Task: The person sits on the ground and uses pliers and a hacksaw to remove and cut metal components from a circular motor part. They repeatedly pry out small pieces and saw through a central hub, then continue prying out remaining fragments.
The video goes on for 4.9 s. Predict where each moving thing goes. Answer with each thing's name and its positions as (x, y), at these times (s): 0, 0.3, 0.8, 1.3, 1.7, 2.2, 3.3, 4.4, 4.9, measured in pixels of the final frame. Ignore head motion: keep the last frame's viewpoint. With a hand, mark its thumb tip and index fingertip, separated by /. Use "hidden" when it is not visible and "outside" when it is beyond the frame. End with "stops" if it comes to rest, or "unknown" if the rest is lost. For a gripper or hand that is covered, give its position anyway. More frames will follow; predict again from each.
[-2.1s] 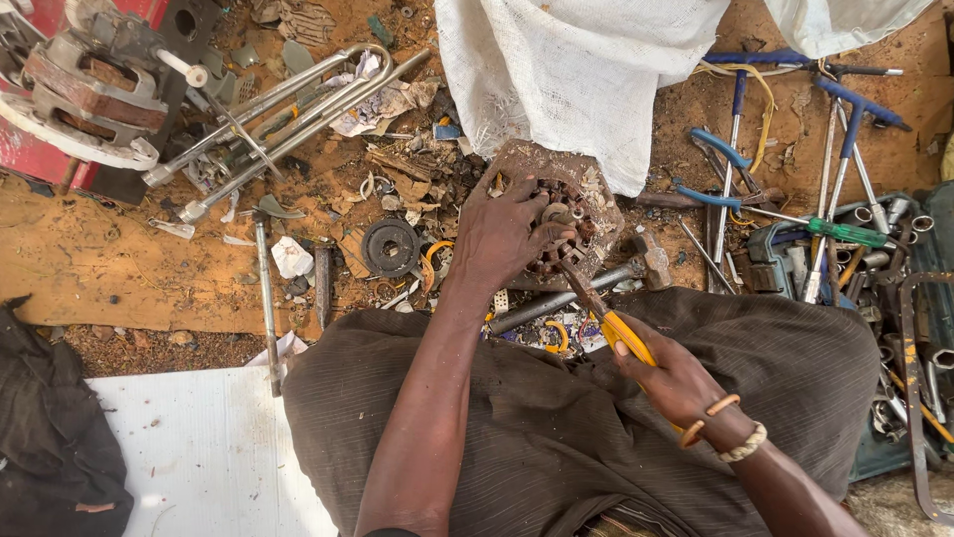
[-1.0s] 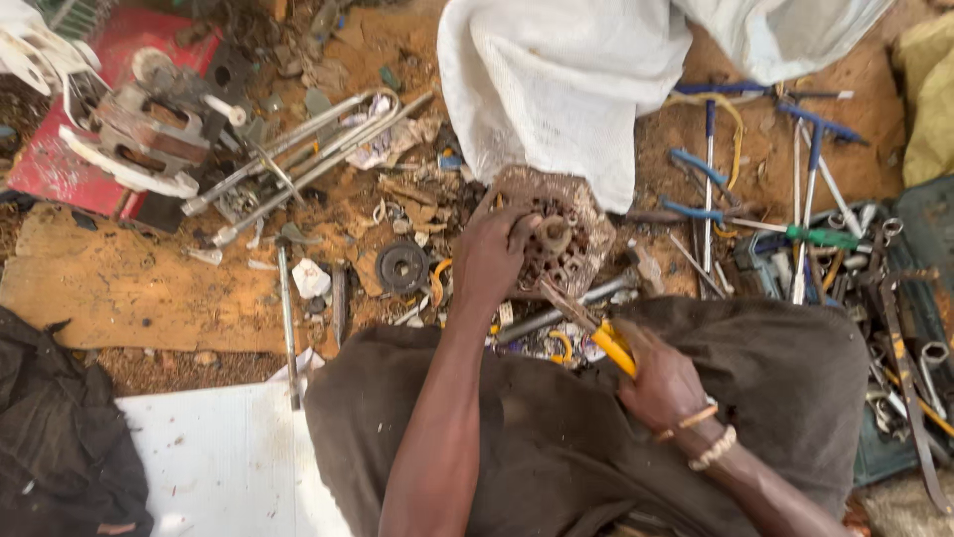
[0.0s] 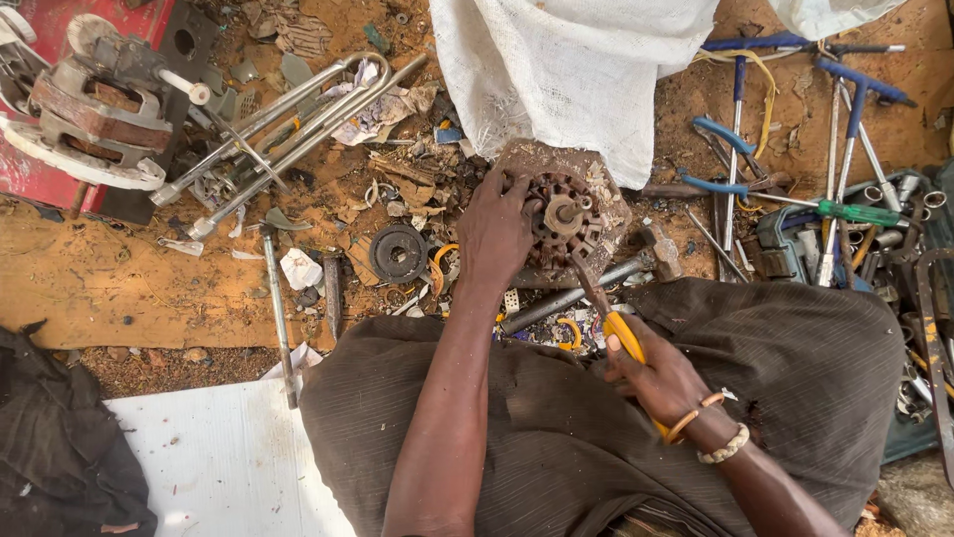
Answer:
yellow-handled pliers: (617, 331) (621, 330) (654, 308) (612, 351) (608, 330) (647, 320) (611, 344) (605, 349) (588, 355)
left hand: (520, 212)/(521, 179) (527, 206)/(515, 181) (541, 201)/(522, 188) (529, 185)/(516, 174) (536, 201)/(518, 181) (534, 192)/(526, 192) (536, 207)/(518, 185) (571, 233)/(562, 245) (536, 192)/(518, 180)
right hand: (607, 344)/(611, 318) (620, 326)/(587, 326) (636, 333)/(644, 302) (614, 347)/(594, 346) (602, 324)/(590, 343) (629, 343)/(627, 318) (601, 344)/(598, 337) (595, 362)/(583, 363) (591, 356)/(576, 339)

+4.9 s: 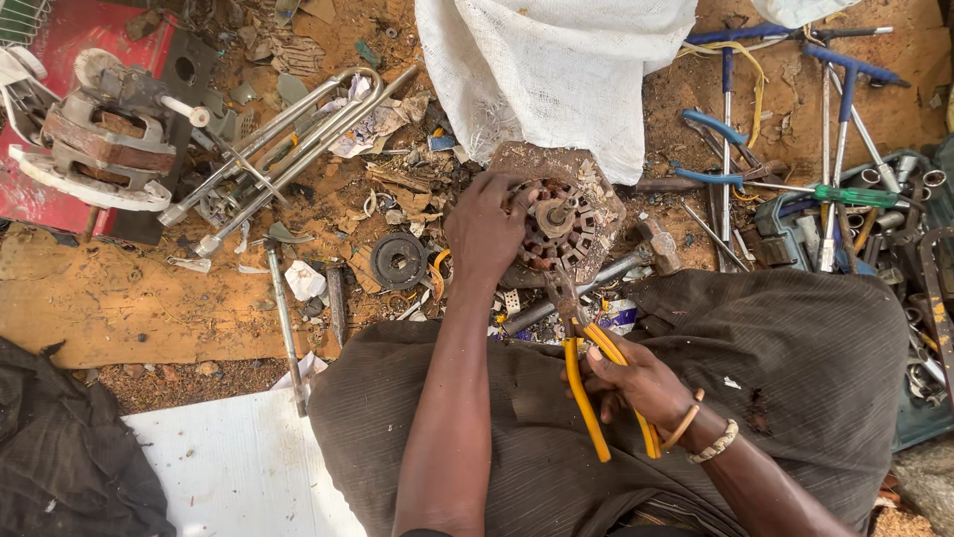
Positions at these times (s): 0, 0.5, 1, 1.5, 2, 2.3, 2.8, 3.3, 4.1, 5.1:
yellow-handled pliers: (590, 351) (611, 334) (614, 344) (606, 333) (601, 353) (600, 353) (609, 343) (613, 322) (630, 328) (621, 316)
left hand: (529, 192)/(511, 181) (530, 216)/(515, 188) (527, 212)/(513, 185) (526, 215)/(507, 195) (579, 252)/(563, 254) (529, 197)/(515, 187) (532, 212)/(519, 182) (531, 217)/(511, 188) stops
right hand: (592, 350)/(578, 335) (607, 339)/(622, 316) (598, 333)/(592, 354) (592, 348)/(603, 325) (585, 352)/(579, 363) (592, 339)/(572, 348) (594, 339)/(602, 345) (595, 318)/(602, 336) (619, 328)/(621, 296) (615, 335)/(617, 290)

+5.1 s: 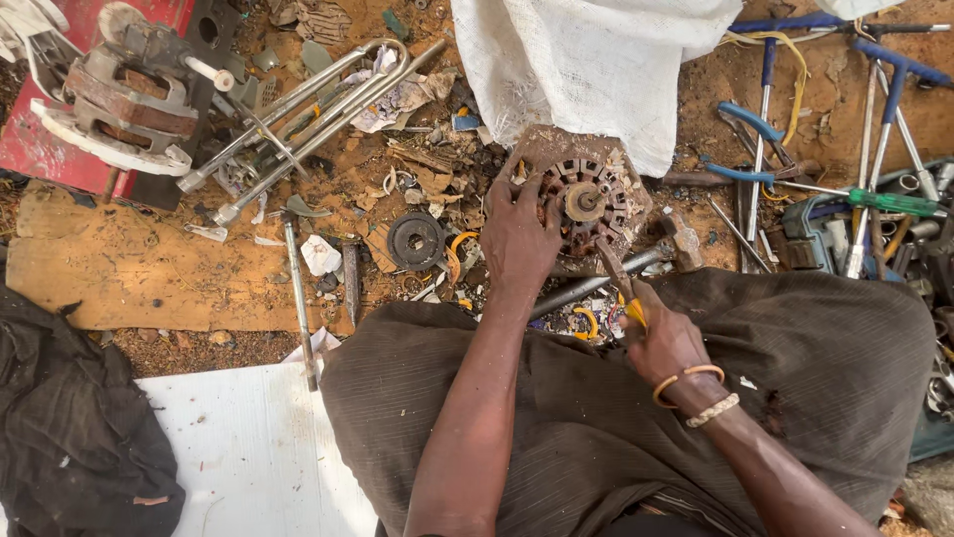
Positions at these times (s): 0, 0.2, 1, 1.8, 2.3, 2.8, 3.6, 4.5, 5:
yellow-handled pliers: (637, 312) (644, 308) (620, 337) (639, 321) (648, 301) (672, 296) (650, 288) (631, 329) (639, 331)
left hand: (557, 205)/(534, 178) (556, 200)/(535, 171) (565, 183)/(551, 153) (555, 198)/(545, 166) (546, 199)/(526, 174) (544, 196)/(534, 166) (545, 193)/(532, 167) (564, 171)/(544, 155) (559, 179)/(546, 161)
right hand: (629, 330)/(634, 285) (655, 321)/(638, 262) (616, 327)/(601, 310) (629, 309)/(644, 312) (634, 321)/(650, 287) (674, 315)/(672, 285) (676, 327)/(673, 270) (637, 338)/(628, 322) (643, 338)/(634, 320)

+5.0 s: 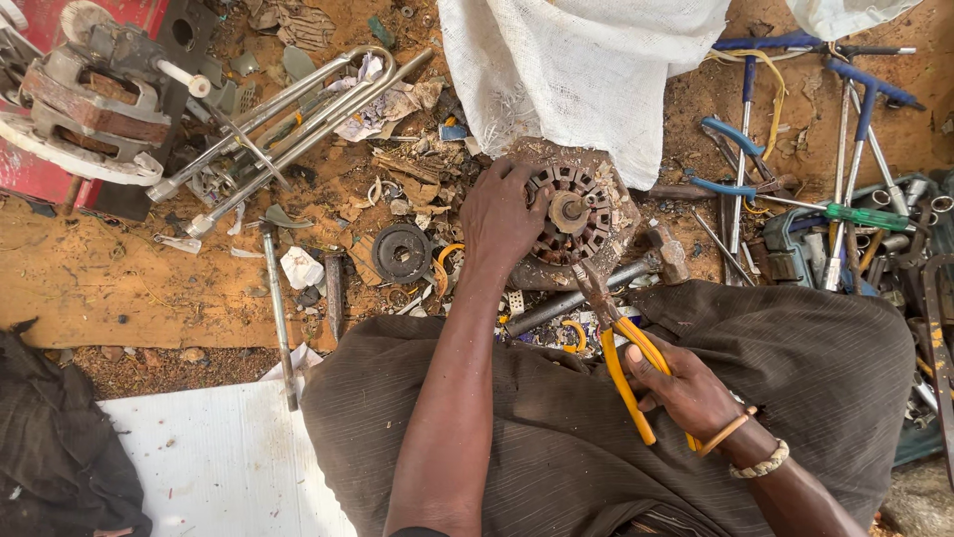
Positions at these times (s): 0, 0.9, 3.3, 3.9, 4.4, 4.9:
yellow-handled pliers: (626, 343) (621, 342) (559, 375) (576, 370) (617, 377) (614, 361)
left hand: (547, 192)/(535, 173) (543, 198)/(531, 181) (542, 234)/(505, 201) (487, 207)/(476, 191) (535, 210)/(525, 178) (537, 208)/(526, 166)
right hand: (632, 352)/(621, 333) (620, 335)/(586, 341) outside (576, 403)/(586, 354) (619, 397)/(601, 384) (620, 369)/(616, 344)

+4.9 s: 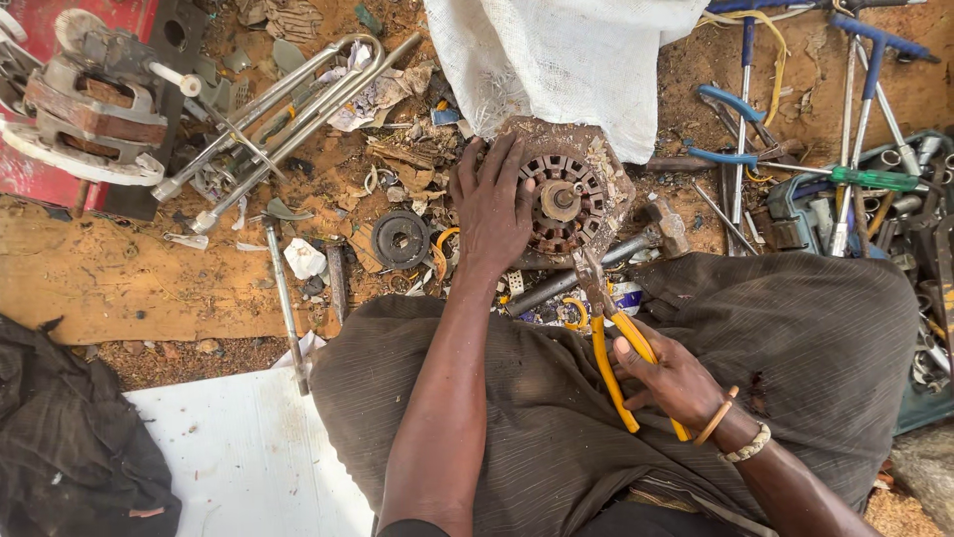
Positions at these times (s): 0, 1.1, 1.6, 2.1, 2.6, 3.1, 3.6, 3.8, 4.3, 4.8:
yellow-handled pliers: (616, 336) (619, 320) (635, 313) (631, 330) (630, 306) (625, 297) (632, 312) (612, 318) (631, 326) (607, 340)
left hand: (530, 186)/(518, 144) (529, 195)/(532, 160) (527, 198)/(530, 163) (529, 197)/(530, 162) (531, 201)/(528, 165) (526, 204)/(520, 165) (527, 204)/(519, 167) (528, 207)/(519, 169) (557, 228)/(556, 206) (530, 175)/(520, 156)
right hand: (620, 344)/(617, 319) (632, 333)/(637, 296) (633, 344)/(645, 297) (626, 341)/(629, 330) (640, 321)/(648, 299) (626, 306)/(634, 282) (614, 303)/(612, 330) (597, 318)/(587, 327) (607, 354)/(629, 314) (605, 346)/(596, 333)

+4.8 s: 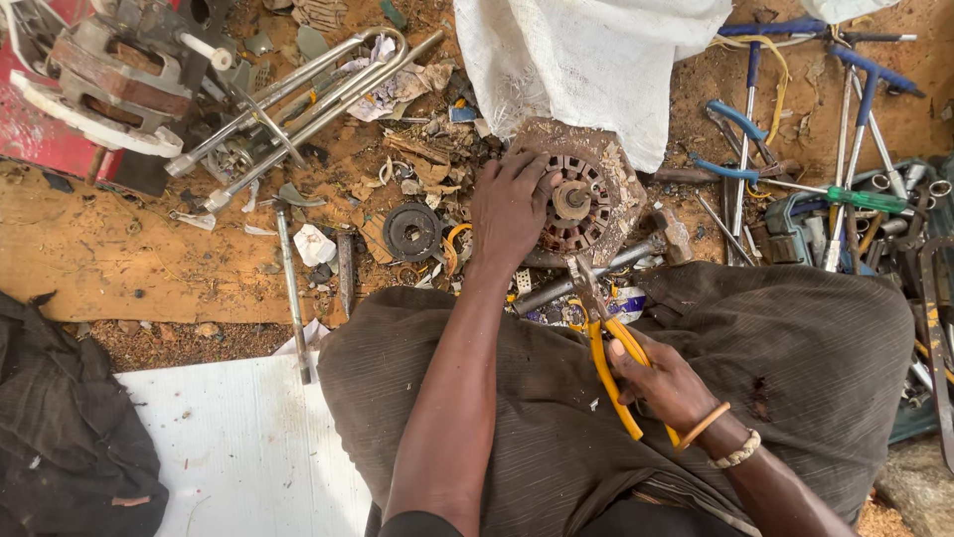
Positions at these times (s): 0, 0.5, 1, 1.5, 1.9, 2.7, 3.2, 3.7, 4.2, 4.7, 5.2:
yellow-handled pliers: (611, 342) (630, 320) (625, 319) (627, 317) (620, 319) (595, 344) (602, 340) (620, 334) (611, 328) (628, 324) (615, 332)
left hand: (548, 175)/(539, 156) (548, 186)/(538, 159) (550, 182)/(529, 161) (546, 184)/(528, 164) (547, 183)/(529, 164) (588, 229)/(574, 239) (547, 176)/(541, 156) (548, 186)/(540, 155) (539, 191)/(538, 161) stops
right hand: (612, 345)/(600, 334) (628, 330)/(642, 319) (628, 316)/(622, 309) (640, 320)/(621, 292) (622, 323)/(603, 318) (604, 360)/(580, 331) (623, 353)/(600, 330) (630, 346)/(628, 327) (624, 331)/(588, 328) (629, 349)/(639, 321) (631, 329)/(601, 318)

